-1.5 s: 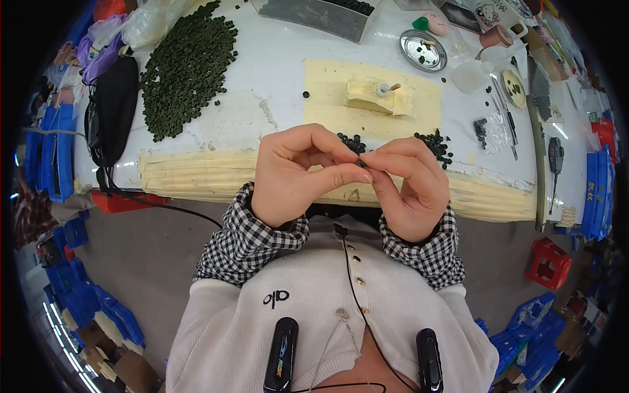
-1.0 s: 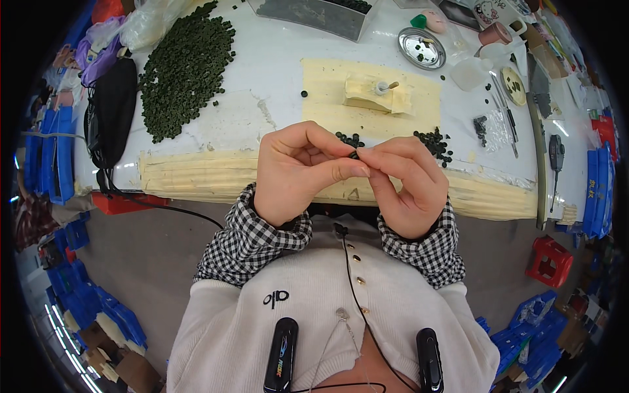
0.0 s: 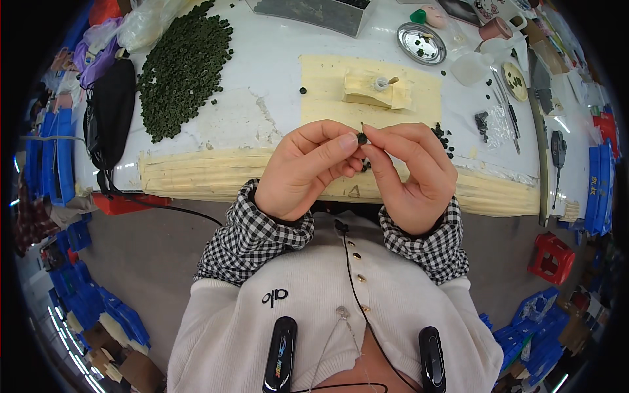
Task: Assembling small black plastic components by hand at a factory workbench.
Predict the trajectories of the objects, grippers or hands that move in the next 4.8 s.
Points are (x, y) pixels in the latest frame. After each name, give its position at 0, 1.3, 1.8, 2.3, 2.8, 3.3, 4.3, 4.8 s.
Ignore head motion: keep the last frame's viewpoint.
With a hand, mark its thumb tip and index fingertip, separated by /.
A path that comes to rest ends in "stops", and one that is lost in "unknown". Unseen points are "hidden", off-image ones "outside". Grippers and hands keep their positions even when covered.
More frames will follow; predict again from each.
small black round plastic cap: (362, 139) (363, 148) (362, 149) (362, 154) (362, 156) (362, 157) (356, 139) (358, 136)
left hand: (339, 136)/(356, 137) (348, 158)/(354, 141) (348, 160)/(355, 142) (349, 163)/(354, 149) (349, 166)/(353, 149) (347, 165)/(352, 151) (344, 150)/(349, 135) (345, 148)/(349, 131)
right hand: (369, 150)/(370, 126) (370, 156)/(370, 138) (370, 155)/(371, 139) (368, 160)/(371, 147) (367, 162)/(370, 148) (367, 163)/(369, 148) (360, 164)/(357, 138) (364, 160)/(359, 135)

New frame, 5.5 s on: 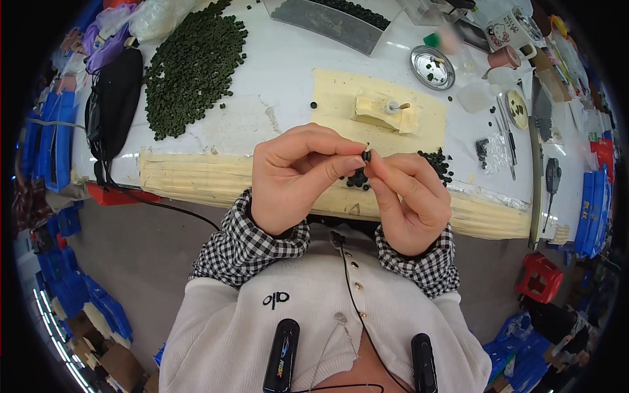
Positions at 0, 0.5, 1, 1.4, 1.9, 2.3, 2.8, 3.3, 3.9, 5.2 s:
small black round plastic cap: (366, 155) (356, 141) (359, 137) (366, 152) (368, 156) (369, 157) (365, 146) (355, 143) (359, 148) (293, 128)
thin needle applicator with tan handle: (404, 106) (404, 106) (407, 105) (414, 149) (401, 148) (398, 148) (424, 105) (403, 106) stops
right hand: (370, 178)/(370, 153) (398, 156)/(408, 127) (414, 113)/(422, 106) (426, 147)/(417, 132) (412, 145)/(408, 133) (403, 146)/(403, 135) (429, 106)/(436, 104) (391, 152)/(392, 130) (367, 177)/(364, 145) (382, 166)/(381, 155)

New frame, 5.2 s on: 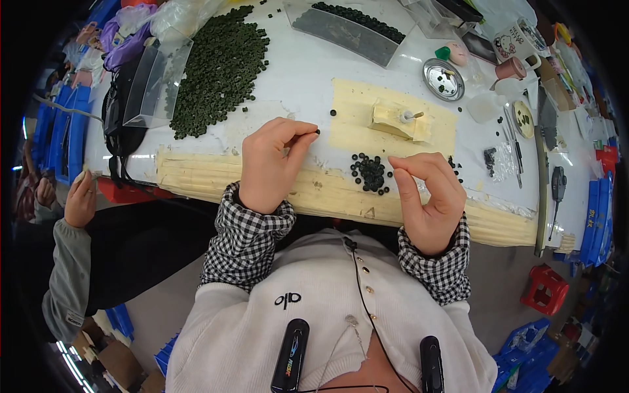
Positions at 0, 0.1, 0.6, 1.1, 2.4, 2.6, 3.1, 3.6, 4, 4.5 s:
small black round plastic cap: (317, 132) (310, 124) (304, 136) stops
small black round plastic cap: hidden hidden hidden hidden (355, 180) (355, 180) hidden hidden hidden (391, 178)
tiny dark plastic disc insert: hidden hidden hidden hidden (462, 187) (453, 188) (429, 190) (426, 182) (423, 185) (419, 189)
left hand: (308, 137)/(310, 127) (303, 129)/(306, 118) (317, 128)/(317, 112) (310, 124)/(311, 119) (342, 184)/(345, 175) (350, 190)/(351, 182) (376, 193)/(387, 185) (355, 169)/(356, 162) (314, 154)/(319, 147) (376, 177)/(393, 167)
right hand: (397, 171)/(397, 161) (395, 172)/(395, 162) (405, 170)/(403, 161) (414, 174)/(414, 164) (456, 189)/(463, 185) (433, 189)/(437, 182) (425, 192)/(431, 183) (426, 189)/(431, 180) (419, 196)/(424, 184) (413, 198)/(420, 181)

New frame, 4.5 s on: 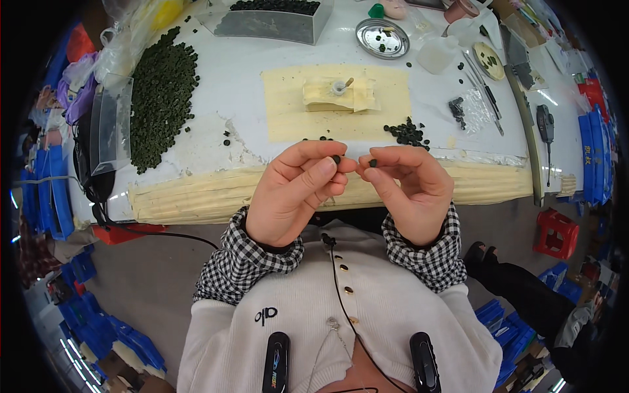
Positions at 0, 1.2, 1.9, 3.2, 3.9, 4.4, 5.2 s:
small black round plastic cap: (336, 159) (348, 178) (342, 162) (333, 156) (337, 160) (327, 158) (330, 161)
tiny dark plastic disc insert: (372, 163) (355, 178) (344, 161) hidden hidden hidden hidden
left hand: (318, 162)/(337, 146) (338, 184)/(342, 169) (330, 172)/(334, 156) (327, 169)/(325, 150) (328, 171)/(329, 154) (317, 170)/(317, 155) (316, 171)/(318, 156)
right hand: (369, 174)/(371, 154) (357, 189)/(355, 172) (350, 183)/(346, 163) (354, 181)/(345, 160) (353, 182)/(344, 155) (345, 181)/(337, 152) (351, 185)/(349, 157)

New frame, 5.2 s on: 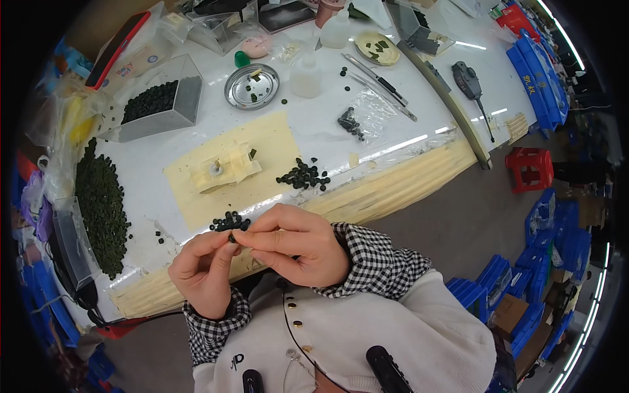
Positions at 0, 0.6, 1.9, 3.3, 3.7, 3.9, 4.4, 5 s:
small black round plastic cap: (232, 238) (236, 230) (232, 238) (230, 240) (230, 239) (229, 240) (229, 238) (209, 243)
left hand: (231, 246)/(225, 234) (233, 240)/(229, 225) (229, 250)/(225, 236) (226, 250)/(222, 238) (226, 250)/(223, 238) (226, 250)/(223, 239) (226, 250)/(222, 237) (201, 251)/(205, 237)
right hand: (258, 251)/(239, 234) (262, 241)/(242, 226) (254, 251)/(230, 239) (252, 252)/(227, 241) (252, 252)/(226, 241) (252, 253)/(226, 243) (253, 251)/(227, 240) (256, 199)/(242, 185)

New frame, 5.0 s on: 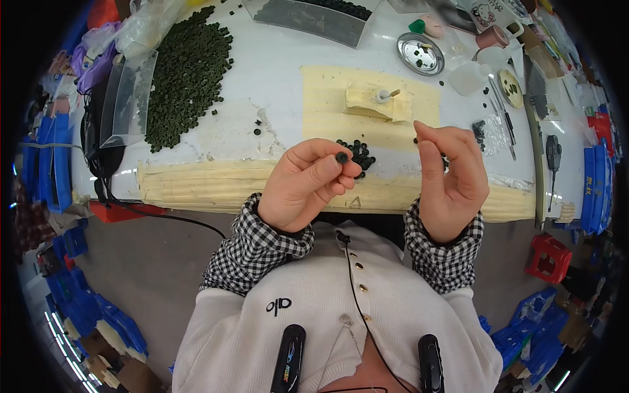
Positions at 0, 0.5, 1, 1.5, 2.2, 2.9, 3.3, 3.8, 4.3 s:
thin needle applicator with tan handle: (394, 93) (393, 92) (392, 150) (385, 150) (397, 148) (392, 88) stops
small black round plastic cap: (342, 157) (336, 153) (343, 160) (344, 159) (343, 159) (336, 148) (345, 150) (344, 150) (273, 123)
left hand: (326, 161)/(342, 149) (320, 155)/(334, 145) (327, 161)/(341, 150) (327, 161)/(342, 150) (326, 162)/(341, 150) (328, 158)/(328, 140) (332, 160)/(335, 141) (328, 158)/(333, 140) (296, 150)/(301, 138)
right hand: (418, 144)/(420, 125) (398, 98)/(404, 88) (410, 144)/(399, 135) (397, 149)/(394, 139) (413, 140)/(410, 132) (385, 143)/(385, 124) (362, 177)/(353, 148) (359, 175)/(351, 147) (438, 141)/(441, 132)

